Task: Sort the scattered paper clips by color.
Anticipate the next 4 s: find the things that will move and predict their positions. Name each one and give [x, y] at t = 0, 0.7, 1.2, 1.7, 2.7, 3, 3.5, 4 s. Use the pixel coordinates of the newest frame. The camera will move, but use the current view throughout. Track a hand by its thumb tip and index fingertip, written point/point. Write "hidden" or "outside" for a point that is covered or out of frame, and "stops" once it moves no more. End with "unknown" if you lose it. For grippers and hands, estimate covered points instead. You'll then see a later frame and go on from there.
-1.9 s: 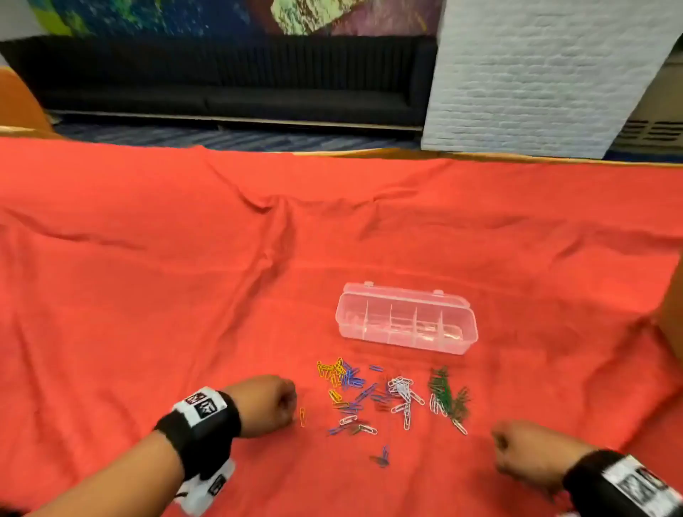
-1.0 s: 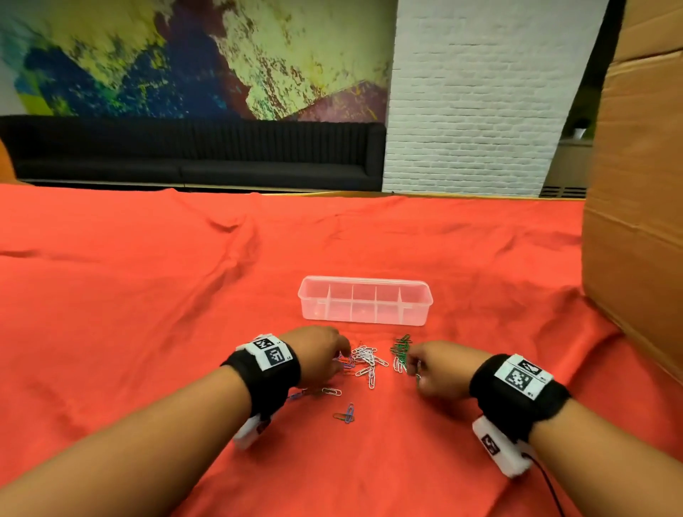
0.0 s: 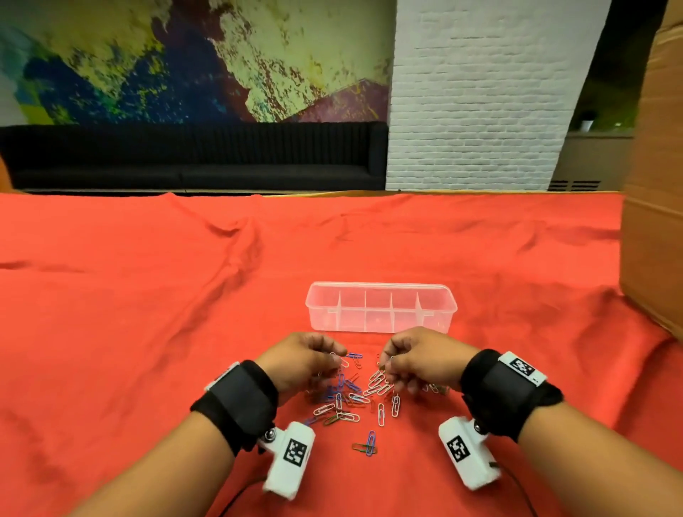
white paper clip: hidden [343, 367] [353, 369] [358, 368] [354, 346] [356, 349] [358, 333] hidden
green paper clip: [406, 369] [378, 376] [373, 373] [368, 373] [374, 349] [372, 353] [372, 337] [377, 323]
left hand: [338, 363]/[344, 355] [345, 364]/[353, 352] [352, 368]/[353, 357] [361, 363]/[354, 366] [347, 352]/[348, 346] [349, 351]/[349, 350] [347, 340]/[351, 335] [351, 341]/[351, 341]
right hand: [391, 369]/[383, 368] [370, 368]/[365, 359] [365, 358]/[361, 349] [367, 362]/[365, 346] [380, 349]/[372, 339] [382, 354]/[365, 352] [372, 344]/[368, 337] [380, 336]/[377, 328]

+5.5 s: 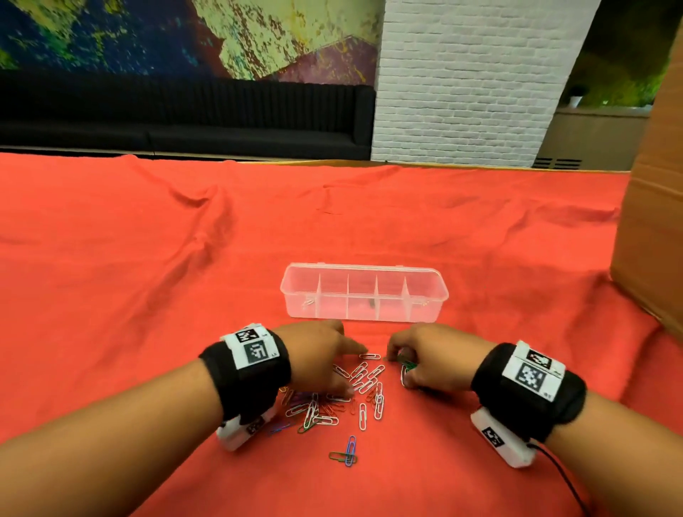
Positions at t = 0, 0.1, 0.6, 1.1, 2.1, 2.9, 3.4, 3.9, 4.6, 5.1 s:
small bunch of green paper clips: [408, 368] [399, 375] [377, 360] [378, 353] [374, 267] [369, 291] [366, 305] stops
small bunch of blue paper clips: hidden hidden hidden hidden hidden hidden [317, 385] [326, 354] [327, 358] [311, 368]
yellow paper clip: hidden hidden hidden hidden hidden hidden hidden [320, 373] [330, 382] [316, 376]
white paper clip: hidden hidden hidden hidden hidden hidden hidden [377, 356] [362, 349] [354, 349]
left hand: [353, 390]/[367, 351] [356, 395]/[370, 364] [365, 356]/[363, 356] [348, 358]/[349, 352] [334, 292]/[337, 287] [306, 308]/[311, 301] [309, 393]/[312, 380] [320, 369]/[323, 361] [336, 373]/[340, 364] [345, 355]/[342, 354]
right hand: [403, 383]/[391, 362] [399, 387]/[390, 376] [376, 356]/[371, 345] [389, 358]/[361, 348] [379, 261]/[374, 262] [358, 349]/[349, 334] [350, 404]/[345, 386] [384, 365]/[374, 358] [364, 360]/[368, 357] [362, 356]/[362, 354]

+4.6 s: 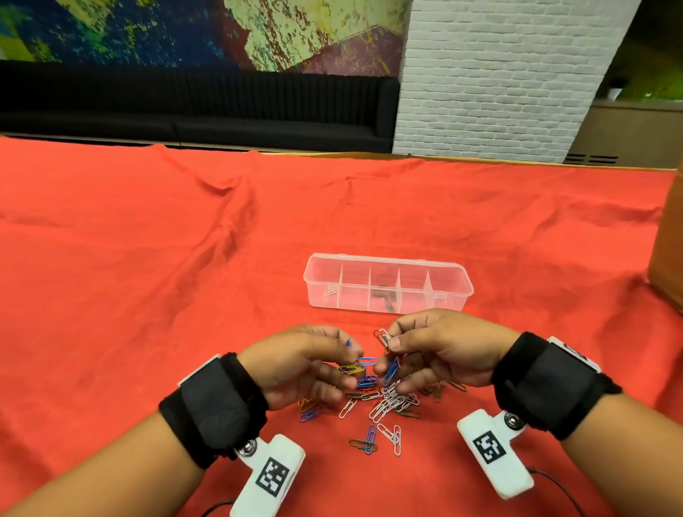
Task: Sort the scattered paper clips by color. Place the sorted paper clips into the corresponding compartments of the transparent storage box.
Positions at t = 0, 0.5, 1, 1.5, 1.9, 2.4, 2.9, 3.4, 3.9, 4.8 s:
small bunch of blue paper clips: [349, 345] [333, 355] [307, 330] [274, 327] [288, 329] [285, 329] [282, 328] [282, 327] [282, 329] [295, 326]
yellow paper clip: [352, 369] [338, 362] [311, 340] [301, 341] [293, 342] [284, 342] [284, 342] [284, 342] [284, 343] [294, 342]
white paper clip: [383, 339] [376, 338] [367, 263] [323, 291] [322, 290] stops
blue paper clip: [392, 370] [399, 365] [420, 302] [377, 322] stops
left hand: [358, 361]/[361, 352] [367, 344]/[364, 342] [330, 317]/[328, 315] [290, 301]/[280, 311] [314, 311]/[309, 312] [309, 310]/[314, 313] [300, 307]/[303, 308] stops
right hand: [386, 350]/[390, 347] [383, 345]/[384, 344] [370, 268]/[382, 274] [331, 294]/[329, 292] [326, 284]/[331, 294] [336, 275]/[312, 281] [353, 274]/[325, 252] [402, 254]/[379, 237] [378, 246]/[352, 237] [418, 282]/[419, 283]

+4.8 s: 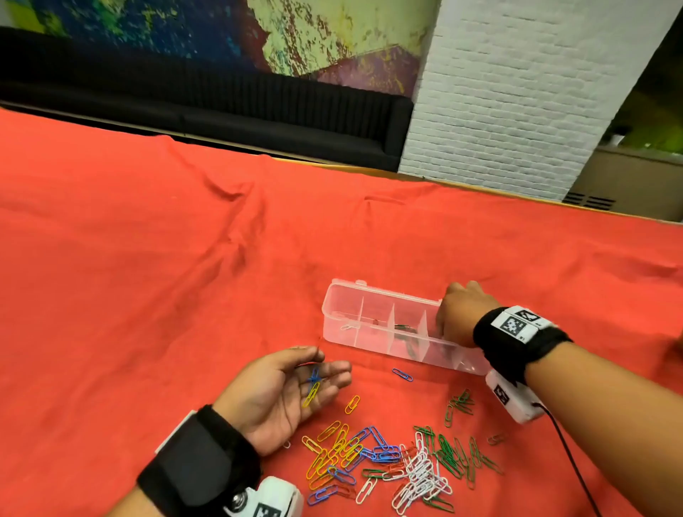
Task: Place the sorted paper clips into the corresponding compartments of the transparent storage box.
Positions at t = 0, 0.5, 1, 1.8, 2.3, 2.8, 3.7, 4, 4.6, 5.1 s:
small bunch of blue paper clips: [314, 376] [306, 380] [334, 407] [323, 379] [320, 370] [320, 373] [319, 375] [331, 378] [353, 406] [368, 376]
yellow paper clip: [311, 395] [306, 401] [332, 427] [325, 397] [320, 390] [320, 394] [318, 396] [331, 403] [348, 431] [373, 397]
left hand: [321, 351]/[326, 355] [321, 350]/[326, 354] [356, 382]/[360, 387] [325, 351]/[331, 354] [317, 343]/[321, 348] [319, 348]/[323, 353] [315, 348]/[319, 353] [325, 354]/[331, 357] [355, 370]/[363, 379] [371, 308]/[360, 315]
right hand: [444, 326]/[442, 326] [437, 342]/[441, 340] [442, 337]/[446, 324] [435, 331]/[424, 334] [440, 337]/[441, 343] [384, 263]/[387, 278] [445, 246]/[432, 255] [428, 295]/[426, 296] [392, 389]/[395, 390] [398, 305]/[391, 294]

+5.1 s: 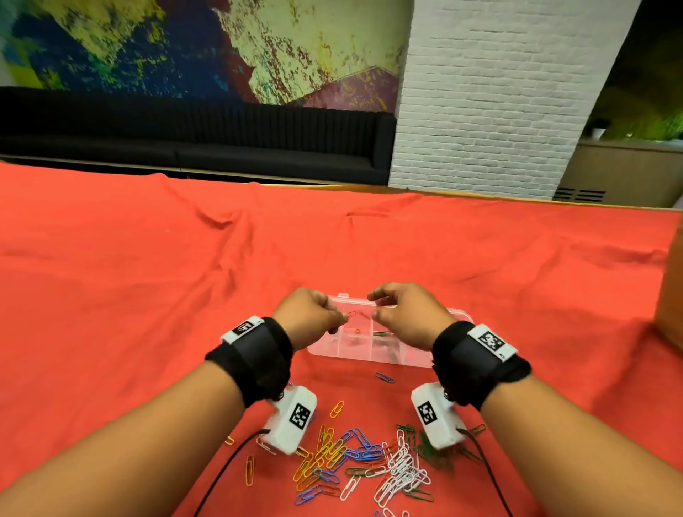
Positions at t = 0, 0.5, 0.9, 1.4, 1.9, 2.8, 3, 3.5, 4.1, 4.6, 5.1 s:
small bunch of blue paper clips: [343, 379] [355, 353] [352, 376] [336, 357] [343, 355] [408, 312] [417, 348] stops
yellow paper clip: [345, 396] [364, 364] [375, 371] [429, 314] [435, 328] [446, 357] stops
small bunch of yellow paper clips: hidden hidden hidden hidden hidden hidden hidden hidden hidden [250, 428] [265, 425]
left hand: [348, 317]/[339, 324] [311, 289]/[370, 316] [351, 382]/[367, 343] [337, 363]/[340, 351] [341, 355]/[349, 348] [408, 319]/[403, 319] [395, 331]/[390, 332] [293, 501]/[316, 443] [222, 458]/[238, 438] [245, 429]/[253, 423] [264, 417]/[275, 412]
right hand: [373, 312]/[368, 302] [364, 376]/[373, 353] [383, 373]/[392, 370] [433, 312]/[437, 311] [445, 321]/[438, 316] [435, 310]/[435, 311] [453, 351]/[454, 347] [399, 469]/[383, 446] [349, 409]/[334, 410] [374, 408]/[357, 413] [381, 411]/[382, 417]

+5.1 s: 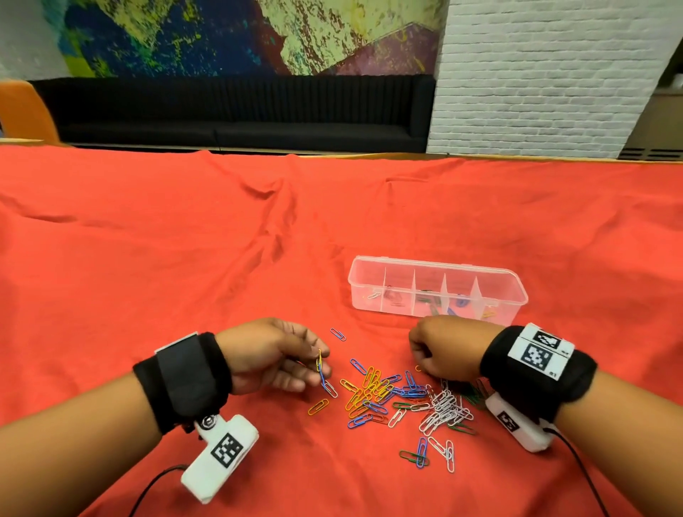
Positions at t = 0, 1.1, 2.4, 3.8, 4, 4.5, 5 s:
small bunch of yellow paper clips: [319, 362] [325, 369] [339, 385] [424, 330] [427, 329] [432, 341] [435, 344]
blue paper clips: hidden hidden [411, 378] [438, 339] [439, 341] [442, 344] [444, 343]
left hand: [318, 355]/[327, 352] [320, 374]/[329, 368] [337, 386]/[337, 384] [424, 334]/[416, 327] [419, 332]/[416, 327] [426, 344]/[428, 343] [433, 347]/[426, 344]
right hand: [425, 358]/[425, 364] [361, 346]/[367, 349] [415, 380]/[411, 366] [449, 346]/[447, 333] stops

